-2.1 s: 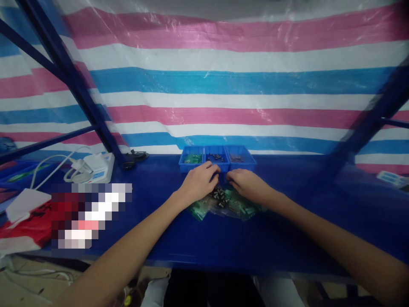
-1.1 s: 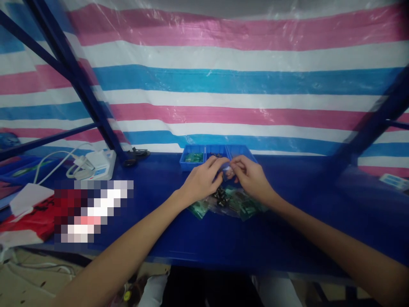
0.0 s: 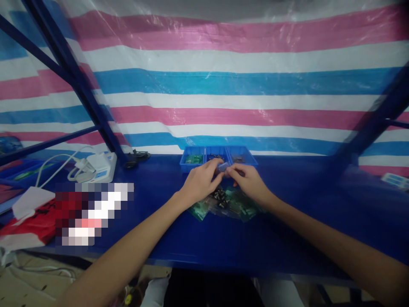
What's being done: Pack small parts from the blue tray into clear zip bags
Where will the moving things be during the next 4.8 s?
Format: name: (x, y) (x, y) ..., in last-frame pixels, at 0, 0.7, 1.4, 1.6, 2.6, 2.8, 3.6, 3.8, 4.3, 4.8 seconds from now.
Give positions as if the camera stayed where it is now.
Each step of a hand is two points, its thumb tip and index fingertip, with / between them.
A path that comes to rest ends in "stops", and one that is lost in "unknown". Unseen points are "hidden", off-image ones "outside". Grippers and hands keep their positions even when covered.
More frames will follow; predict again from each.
clear zip bag with small brown parts: (223, 168) (224, 165) (225, 167) (225, 167) (227, 169) (226, 169) (241, 157) (238, 158) stops
zip bag with green circuit board: hidden hidden hidden hidden hidden hidden (252, 181) (252, 181) (247, 178) (242, 174)
left hand: (223, 174)/(224, 164) (221, 172)/(222, 162) (220, 169)/(223, 164) (220, 169)/(224, 160) (229, 178)/(225, 161) (227, 175)/(225, 161) (221, 176)/(222, 170) stops
right hand: (226, 168)/(226, 177) (231, 164)/(227, 170) (228, 171)/(227, 172) (226, 172)/(227, 178) (230, 164)/(231, 174) (231, 164)/(230, 166) (246, 156)/(246, 148) (245, 158)/(243, 159) (245, 181)/(245, 180) (239, 176)/(237, 180)

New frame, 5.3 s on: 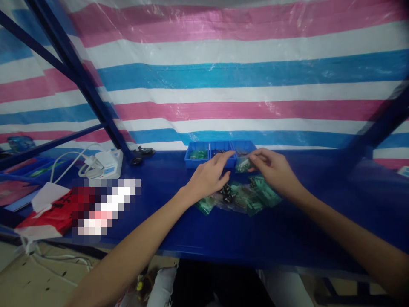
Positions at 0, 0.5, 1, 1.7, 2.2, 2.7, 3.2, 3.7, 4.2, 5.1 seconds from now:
zip bag with green circuit board: (243, 165) (240, 174) (235, 164) (236, 172) (234, 164) (232, 163) (202, 154) stops
clear zip bag with small brown parts: hidden hidden hidden hidden hidden hidden hidden (219, 176) (218, 172) (235, 167)
left hand: (228, 172)/(235, 152) (233, 176)/(235, 167) (231, 167)/(224, 170) (238, 181)/(232, 168) (229, 170)/(230, 154) (224, 162)/(229, 158) (199, 155)/(200, 152) (221, 182)/(219, 174) (214, 169)/(219, 170) (229, 176)/(234, 163)
right hand: (248, 156)/(249, 160) (240, 165)/(241, 168) (239, 163)/(237, 168) (239, 167)/(249, 180) (240, 166)/(239, 166) (240, 170)/(235, 161) (238, 180)/(232, 181) (234, 184)/(229, 187) (235, 181)/(228, 180) (237, 167)/(239, 173)

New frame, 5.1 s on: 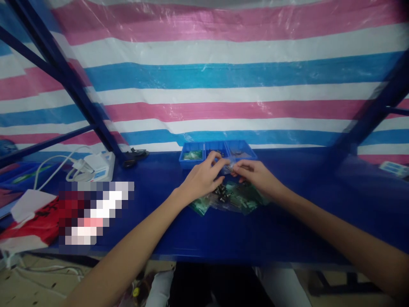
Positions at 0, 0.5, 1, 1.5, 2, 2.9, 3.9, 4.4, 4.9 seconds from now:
clear zip bag with small brown parts: (229, 167) (228, 166) (229, 167) (229, 164) (230, 165) (235, 157) (239, 153) stops
left hand: (223, 176)/(228, 163) (225, 169)/(224, 166) (229, 177)/(227, 164) (223, 166)/(225, 164) (227, 172)/(230, 161) (222, 166)/(223, 153) (207, 180)/(215, 180) (207, 183)/(213, 183) (214, 181)/(214, 178)
right hand: (231, 167)/(233, 173) (231, 169)/(229, 167) (232, 165)/(234, 171) (233, 164)/(233, 162) (233, 166)/(235, 161) (238, 161)/(238, 162) (228, 187)/(221, 187) (227, 188)/(221, 187) (228, 183)/(223, 182)

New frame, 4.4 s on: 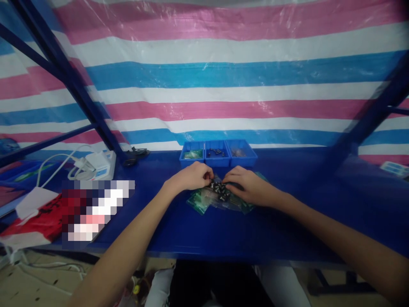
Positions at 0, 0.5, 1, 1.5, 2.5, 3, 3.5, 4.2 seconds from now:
small black component: (210, 178) (213, 174) (226, 175) (227, 175) (228, 170) (227, 171) (228, 170) (227, 167)
left hand: (207, 182)/(213, 182) (214, 180)/(214, 178) (225, 180)/(224, 179) (228, 178)/(226, 175) (227, 173)/(228, 170) (226, 173)/(230, 170) (229, 172)/(226, 176) (225, 171)/(227, 167)
right hand: (227, 187)/(221, 186) (228, 182)/(222, 181) (227, 177)/(225, 180) (228, 174)/(228, 180) (229, 173)/(227, 176) (228, 173)/(229, 177) (231, 172)/(228, 172) (231, 170)/(229, 173)

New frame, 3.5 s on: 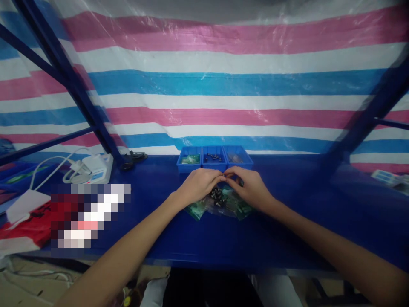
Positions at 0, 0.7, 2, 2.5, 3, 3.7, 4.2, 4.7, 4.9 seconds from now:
zip bag with green circuit board: hidden hidden (256, 183) (247, 185) (237, 184) (230, 172) (222, 177) (223, 172) (224, 173)
left hand: (225, 178)/(222, 182) (221, 177)/(223, 173) (206, 183)/(209, 186) (209, 178)/(210, 178) (210, 178)/(210, 178) (212, 177)/(213, 175) (216, 178)/(218, 173) (219, 177)/(221, 167) (218, 182)/(225, 164)
right hand: (226, 178)/(224, 178) (227, 176)/(225, 179) (218, 187)/(217, 191) (251, 182)/(249, 184) (241, 186)/(233, 177) (235, 170)/(224, 162) (225, 171)/(222, 171) (226, 171)/(226, 172) (227, 169)/(229, 167)

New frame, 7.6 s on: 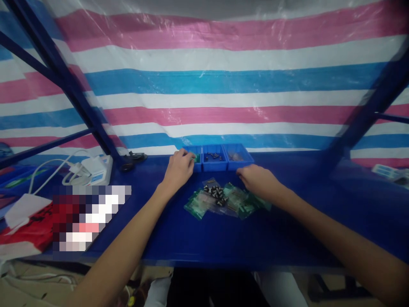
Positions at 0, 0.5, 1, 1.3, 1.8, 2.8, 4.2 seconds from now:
left hand: (192, 160)/(194, 158) (206, 163)/(209, 160) (208, 165)/(212, 162) (210, 167)/(214, 165) (224, 178)/(222, 177) (220, 175)/(226, 172) (222, 182)/(219, 182)
right hand: (242, 176)/(240, 179) (239, 181)/(231, 184) (233, 181)/(227, 184) (235, 182)/(230, 184) (225, 173)/(225, 175) (225, 173)/(225, 181) (225, 178)/(220, 180)

